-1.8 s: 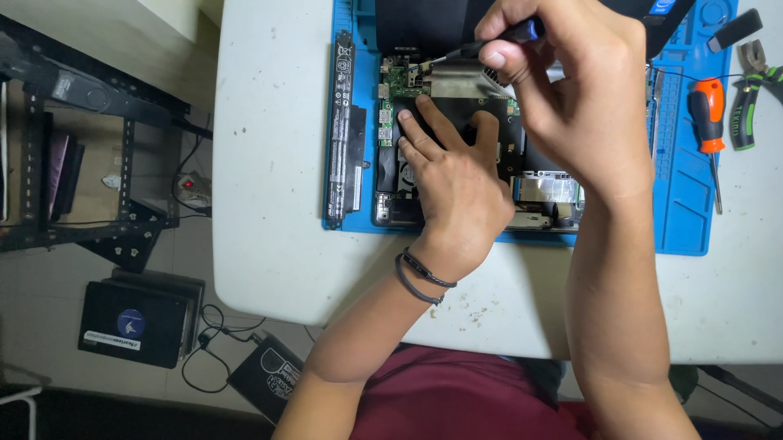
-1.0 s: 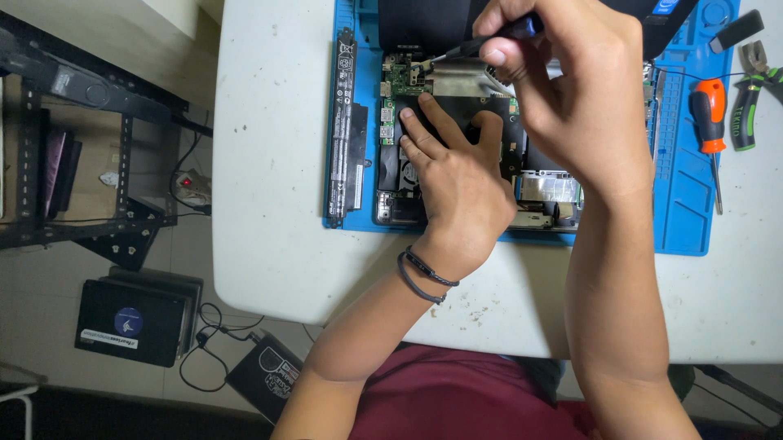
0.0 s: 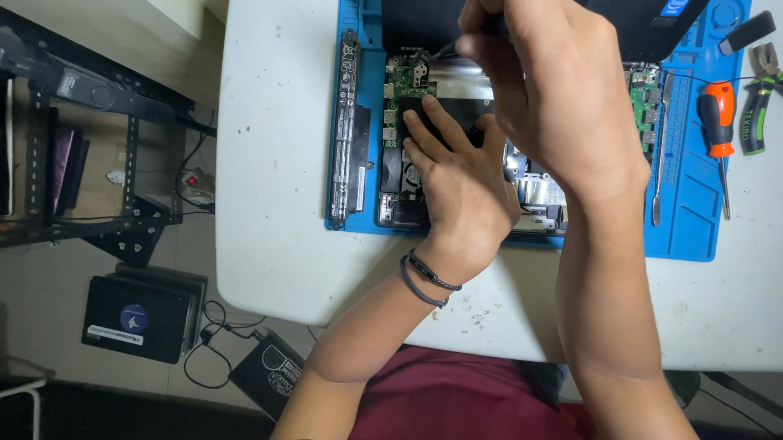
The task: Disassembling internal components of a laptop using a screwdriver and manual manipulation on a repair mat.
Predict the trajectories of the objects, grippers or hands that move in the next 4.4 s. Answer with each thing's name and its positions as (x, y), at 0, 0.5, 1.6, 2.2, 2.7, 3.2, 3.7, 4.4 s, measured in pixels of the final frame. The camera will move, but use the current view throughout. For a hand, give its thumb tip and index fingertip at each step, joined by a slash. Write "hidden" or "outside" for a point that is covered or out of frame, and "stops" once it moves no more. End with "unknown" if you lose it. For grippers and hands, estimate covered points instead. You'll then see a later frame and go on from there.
right hand: (479, 36)/(476, 26) (474, 12)/(491, 18) (497, 44)/(482, 35) (452, 28)/(482, 38) (490, 28)/(463, 24) (497, 32)/(471, 23) (478, 25)/(456, 32) (481, 27)/(468, 23)

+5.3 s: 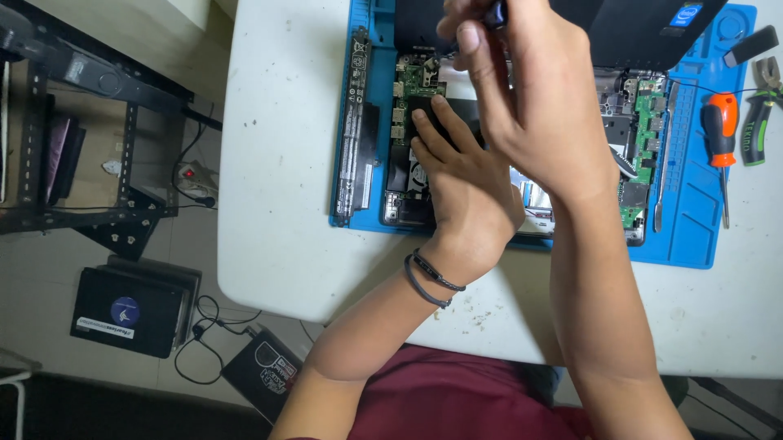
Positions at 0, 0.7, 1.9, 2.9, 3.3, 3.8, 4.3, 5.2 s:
black and blue precision screwdriver: (467, 40) (478, 44) (486, 46) (481, 49) (487, 54) (549, 53) (611, 89) (638, 106)
left hand: (501, 176)/(476, 107) (499, 180)/(487, 136) (501, 185)/(487, 129) (500, 176)/(489, 120) (498, 181)/(485, 130) (497, 183)/(489, 136) (495, 151)/(475, 130) (569, 131)/(581, 126)
right hand: (471, 22)/(465, 29) (481, 18)/(514, 21) (480, 15)/(526, 40) (478, 9)/(518, 42) (504, 27)/(528, 50) (559, 35)/(591, 48) (643, 65)/(667, 85) (662, 88)/(687, 93)

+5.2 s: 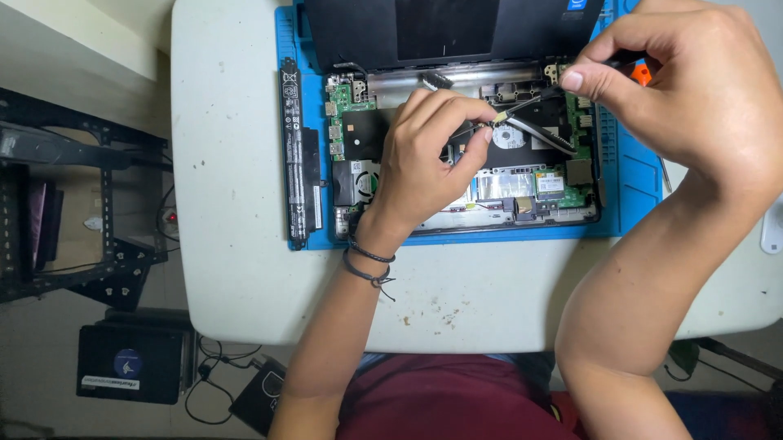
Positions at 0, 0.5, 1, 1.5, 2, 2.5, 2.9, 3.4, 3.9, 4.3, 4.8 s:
black and blue precision screwdriver: (548, 93) (548, 101) (565, 99) (556, 104) (554, 111) (559, 112) (552, 111) (552, 107) (574, 96) (596, 86) (607, 83)
left hand: (482, 128)/(490, 122) (482, 138)/(489, 143) (485, 139)/(487, 130) (487, 135)/(491, 141) (487, 141)/(485, 136) (495, 143)/(496, 139) (481, 134)/(485, 141) (463, 127)/(466, 133) (450, 127)/(456, 133) (453, 134)/(460, 140) (450, 134)/(455, 139)
right hand: (564, 73)/(588, 74) (555, 83)/(579, 78) (581, 71)/(607, 79) (570, 74)/(600, 81) (569, 89)/(600, 89) (571, 79)/(601, 89) (560, 98)/(584, 93) (578, 94)/(573, 91) (606, 77)/(599, 70) (641, 71)/(635, 63) (661, 71)/(655, 60)

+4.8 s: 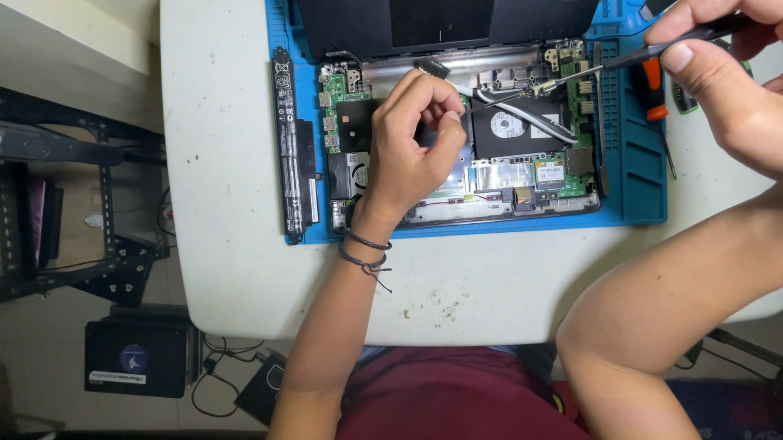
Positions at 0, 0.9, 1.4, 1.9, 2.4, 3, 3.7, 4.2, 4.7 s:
black and blue precision screwdriver: (612, 64) (610, 61) (608, 59) (603, 57) (615, 45) (464, 33) (373, 61) (359, 69) (353, 74)
left hand: (448, 119)/(454, 124) (451, 118)/(463, 114) (450, 115)/(461, 111) (446, 110)/(453, 111) (447, 124)/(447, 90) (447, 136)/(411, 104) (447, 135)/(406, 102) (445, 137)/(407, 102) (436, 140)/(404, 103)
right hand: (668, 49)/(663, 38) (667, 42)/(661, 34) (663, 43)/(658, 31) (654, 42)/(648, 30) (672, 38)/(660, 23) (540, 15)/(506, 14) (413, 16)/(387, 45) (409, 35)/(377, 56) (397, 29)/(368, 58)

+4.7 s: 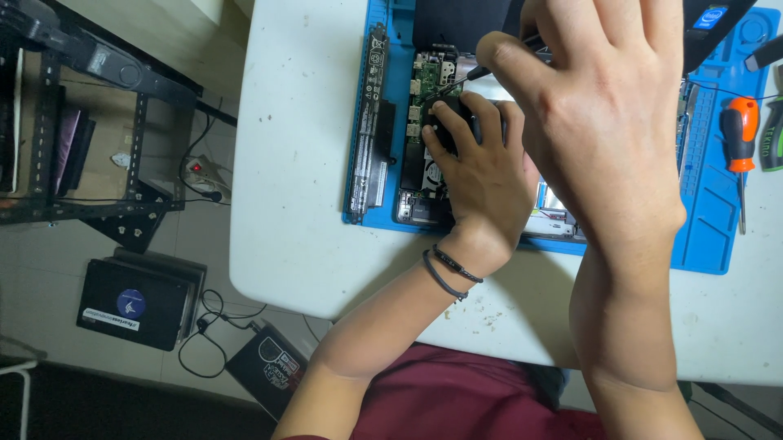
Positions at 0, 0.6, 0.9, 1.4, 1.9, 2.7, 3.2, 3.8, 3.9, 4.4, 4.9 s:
black and blue precision screwdriver: (485, 70) (570, 48) (643, 53) (649, 66) (649, 64) (649, 63) (643, 67) (641, 69) (641, 68) (638, 69) (646, 71)
left hand: (513, 150)/(495, 107) (518, 143)/(495, 106) (497, 126)/(493, 114) (457, 134)/(500, 108) (501, 118)/(496, 117) stops
right hand: (546, 34)/(510, 57) (651, 29)/(626, 24) (736, 26)/(701, 24) (731, 35)/(704, 44) (728, 36)/(702, 46) (735, 32)/(706, 40) (727, 42)/(695, 50) (727, 42)/(690, 51) (723, 38)/(691, 55) (718, 43)/(687, 52) (724, 37)/(702, 55)

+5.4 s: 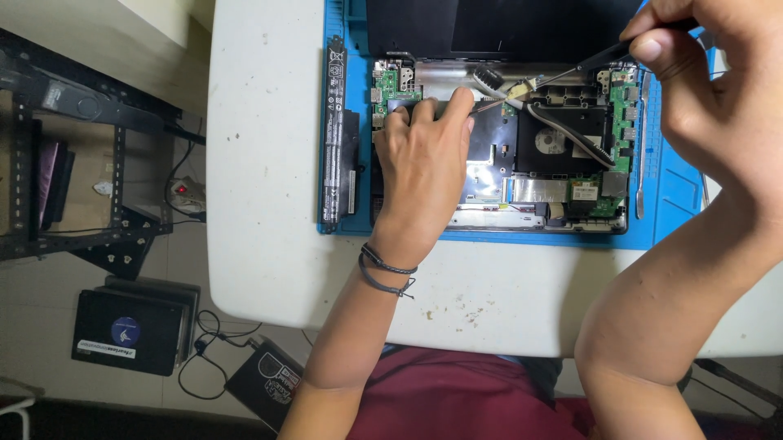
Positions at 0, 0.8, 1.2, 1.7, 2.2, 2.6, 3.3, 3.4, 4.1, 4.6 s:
black and blue precision screwdriver: (589, 64) (592, 63) (593, 63) (603, 59) (510, 51) (456, 66) (437, 67) (436, 67) (418, 76) (423, 78)
left hand: (465, 123)/(459, 118) (463, 126)/(459, 119) (462, 125)/(458, 121) (473, 142)/(450, 128) (448, 140)/(453, 133) (454, 137)/(455, 132) (451, 136)/(456, 136) (452, 136)/(456, 136) (456, 139)/(454, 131) (456, 142)/(455, 119)
right hand: (654, 22)/(636, 43) (666, 28)/(639, 40) (660, 22)/(641, 42) (669, 20)/(652, 33) (580, 28)/(559, 38) (485, 33)/(488, 47) (472, 29)/(462, 47) (470, 28)/(462, 46) (440, 27)/(447, 58) (422, 43)/(453, 63)

